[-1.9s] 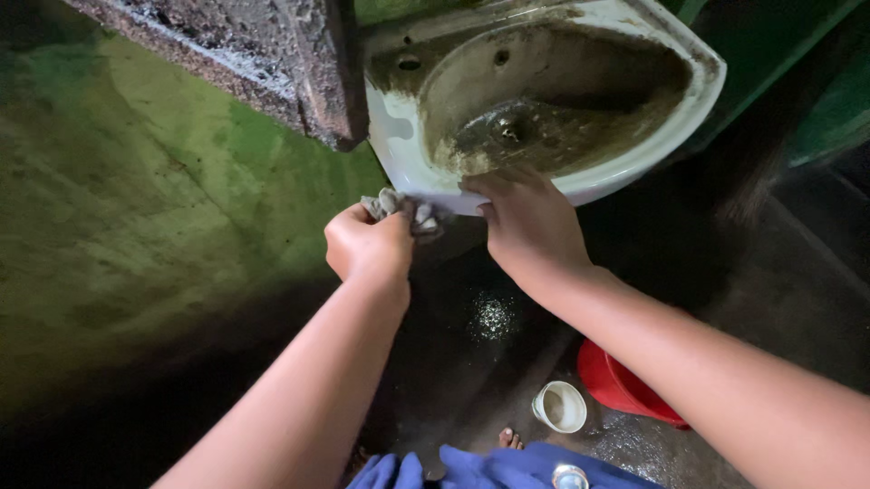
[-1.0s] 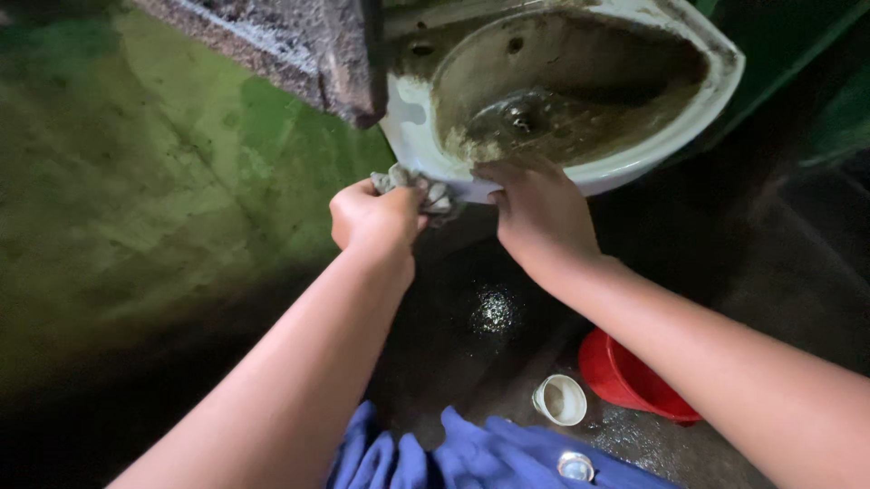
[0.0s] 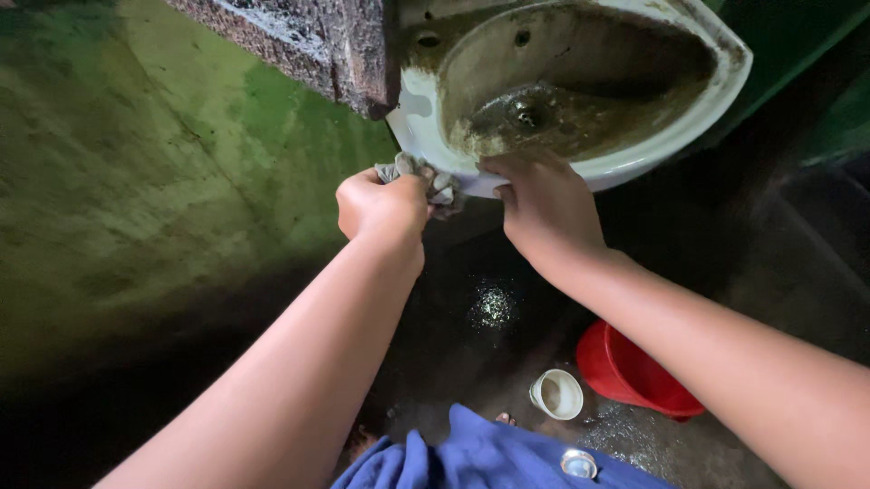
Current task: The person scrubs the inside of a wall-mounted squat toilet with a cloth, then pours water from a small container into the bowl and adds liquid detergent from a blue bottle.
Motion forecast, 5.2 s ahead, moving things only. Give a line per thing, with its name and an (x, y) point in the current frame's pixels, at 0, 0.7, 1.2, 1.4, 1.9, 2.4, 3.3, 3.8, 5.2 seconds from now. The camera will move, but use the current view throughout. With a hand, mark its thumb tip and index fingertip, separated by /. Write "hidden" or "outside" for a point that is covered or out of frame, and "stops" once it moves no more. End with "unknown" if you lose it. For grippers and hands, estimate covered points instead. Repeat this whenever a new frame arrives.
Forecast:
grey cleaning cloth: (424, 182) (415, 185) (445, 222) (503, 236) (519, 183) (484, 191) (513, 194) (477, 173) (539, 188)
left hand: (416, 183)/(412, 188) (410, 185)/(394, 188) (438, 213)/(444, 209) (465, 217)/(460, 217) (436, 185)/(448, 148) (425, 197)/(457, 161) (444, 203)/(451, 157) (427, 190)/(456, 154) (457, 196)/(450, 163)
right hand: (506, 186)/(487, 164) (507, 190)/(483, 161) (454, 271)/(431, 202) (497, 246)/(484, 210) (535, 197)/(527, 170) (512, 187)/(487, 167) (506, 206)/(499, 186) (491, 199)/(470, 182) (538, 205)/(518, 173)

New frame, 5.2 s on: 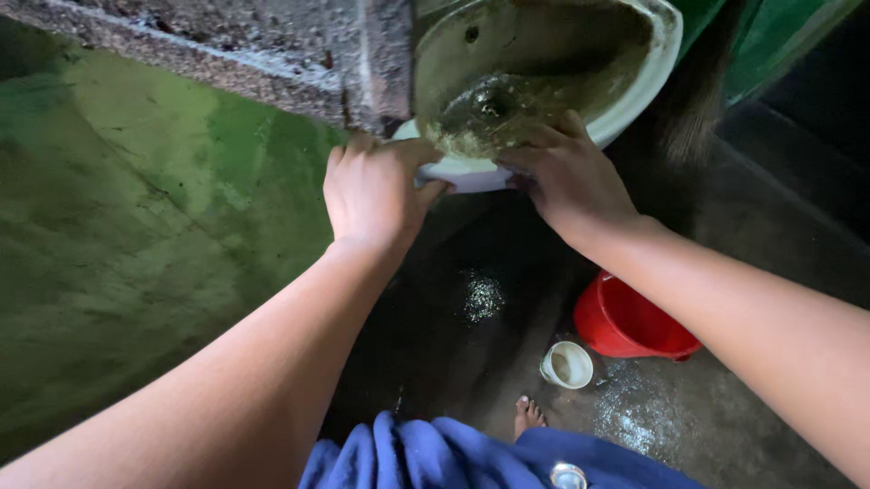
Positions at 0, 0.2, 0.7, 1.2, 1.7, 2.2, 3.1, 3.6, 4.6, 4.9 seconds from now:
grey cleaning cloth: (522, 168) (548, 162) (631, 115) (619, 114) (606, 113) (581, 146) (548, 190) (491, 197) hidden hidden
left hand: (444, 191)/(432, 160) (461, 186)/(448, 155) (486, 193)/(465, 168) (473, 189)/(463, 159) (476, 181)/(464, 142) (469, 186)/(470, 152) (453, 194)/(466, 159) (454, 202)/(475, 177) (468, 186)/(456, 160) (466, 184)/(455, 161)
right hand: (524, 185)/(499, 157) (548, 176)/(525, 148) (637, 130)/(611, 109) (574, 171)/(536, 140) (630, 126)/(596, 98) (530, 180)/(502, 155) (556, 196)/(553, 188) (502, 191)/(476, 185) (528, 176)/(513, 146) (574, 137)/(566, 121)

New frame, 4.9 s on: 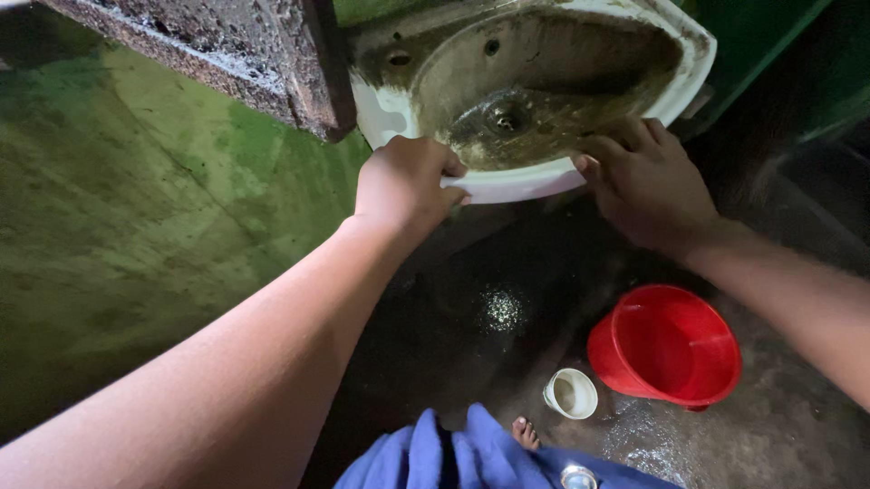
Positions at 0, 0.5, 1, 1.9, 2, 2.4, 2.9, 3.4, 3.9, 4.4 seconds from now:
grey cleaning cloth: hidden hidden hidden hidden hidden (550, 149) (469, 180) (477, 179) hidden hidden
left hand: (467, 197)/(460, 173) (464, 195)/(465, 172) (474, 199)/(463, 176) (476, 200)/(471, 174) (476, 198)/(472, 172) (471, 191)/(472, 176) (424, 209)/(449, 173) (423, 178)/(428, 177) (418, 180)/(434, 157) (413, 214)/(393, 160)
right hand: (582, 164)/(578, 147) (483, 206)/(492, 175) (594, 193)/(588, 138) (527, 217)/(501, 170) (538, 217)/(501, 171) (549, 208)/(538, 147) (476, 204)/(453, 171) (475, 217)/(480, 186) (573, 189)/(547, 150) (509, 213)/(481, 169)

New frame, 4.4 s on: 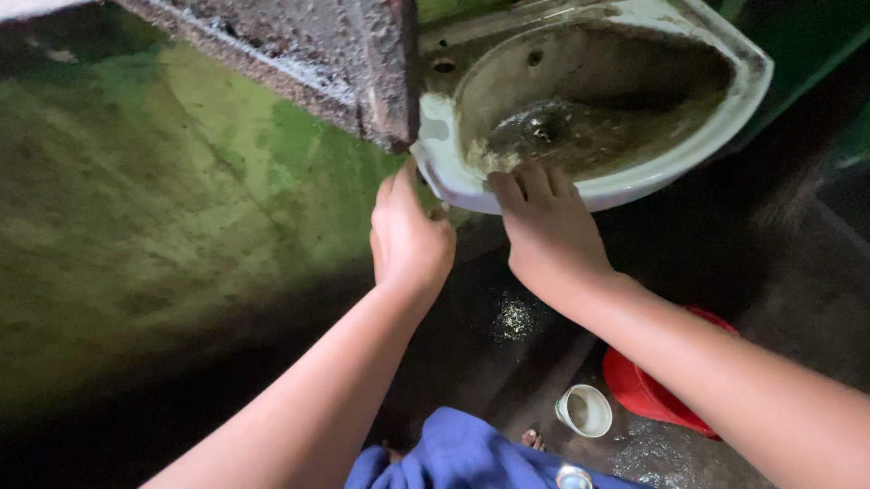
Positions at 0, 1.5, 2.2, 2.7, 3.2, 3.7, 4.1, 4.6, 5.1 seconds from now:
grey cleaning cloth: hidden hidden hidden hidden hidden hidden (527, 182) (554, 182) (541, 182)
left hand: (429, 217)/(411, 163) (433, 160)/(413, 178) (440, 173)/(446, 197) (423, 163)/(438, 182) (453, 157)/(433, 169) (464, 192)/(463, 169) (471, 191)/(473, 184) (470, 204)/(471, 203) (478, 207)/(476, 203)
right hand: (525, 220)/(500, 176) (552, 217)/(535, 165) (492, 251)/(466, 171) (599, 216)/(589, 154) (563, 231)/(546, 161) (561, 216)/(535, 167) (543, 217)/(525, 193) (561, 220)/(555, 179) (556, 220)/(545, 190)

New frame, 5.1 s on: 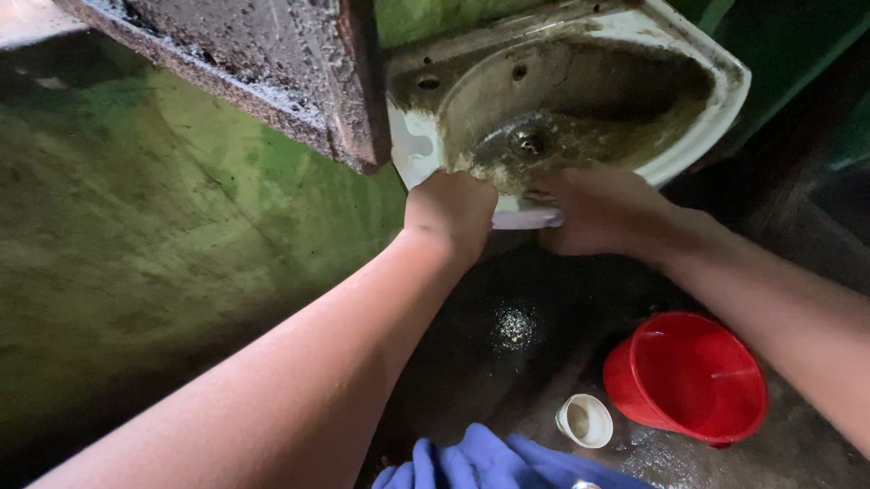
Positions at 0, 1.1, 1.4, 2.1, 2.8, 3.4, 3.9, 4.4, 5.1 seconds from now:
grey cleaning cloth: (538, 197) (538, 197) (534, 196) (535, 199) (531, 198) (530, 199) (511, 210) (504, 208) (483, 218)
left hand: (475, 221)/(474, 217) (485, 217)/(489, 201) (490, 214)/(495, 196) (486, 220)/(492, 199) (486, 220)/(490, 200) (485, 220)/(487, 201) (485, 241)/(485, 204) (468, 239)/(464, 160) (452, 242)/(444, 196)
right hand: (553, 236)/(542, 205) (554, 242)/(546, 211) (545, 249)/(535, 216) (542, 258)/(523, 206) (528, 264)/(520, 216) (534, 271)/(534, 224) (503, 275)/(496, 228) (512, 280)/(503, 223) (475, 273)/(466, 246)

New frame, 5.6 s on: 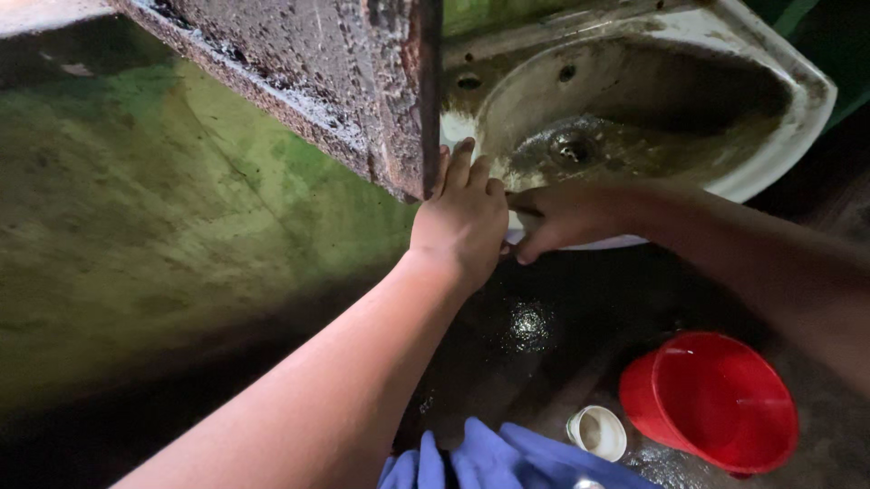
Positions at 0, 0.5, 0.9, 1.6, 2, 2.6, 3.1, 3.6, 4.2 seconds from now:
grey cleaning cloth: (526, 209) (547, 199) hidden hidden hidden hidden hidden (591, 191) (564, 203)
left hand: (490, 238)/(481, 186) (499, 237)/(486, 179) (498, 228)/(488, 173) (510, 233)/(517, 173) (516, 233)/(521, 173) (499, 236)/(510, 186) (503, 240)/(524, 178) (497, 245)/(526, 183) (508, 245)/(530, 175)
right hand: (526, 265)/(511, 221) (557, 252)/(548, 226) (613, 247)/(596, 187) (635, 241)/(611, 187) (710, 230)/(695, 181) (627, 250)/(629, 186) (554, 241)/(550, 189) (615, 195)/(614, 151) (589, 224)/(560, 188)

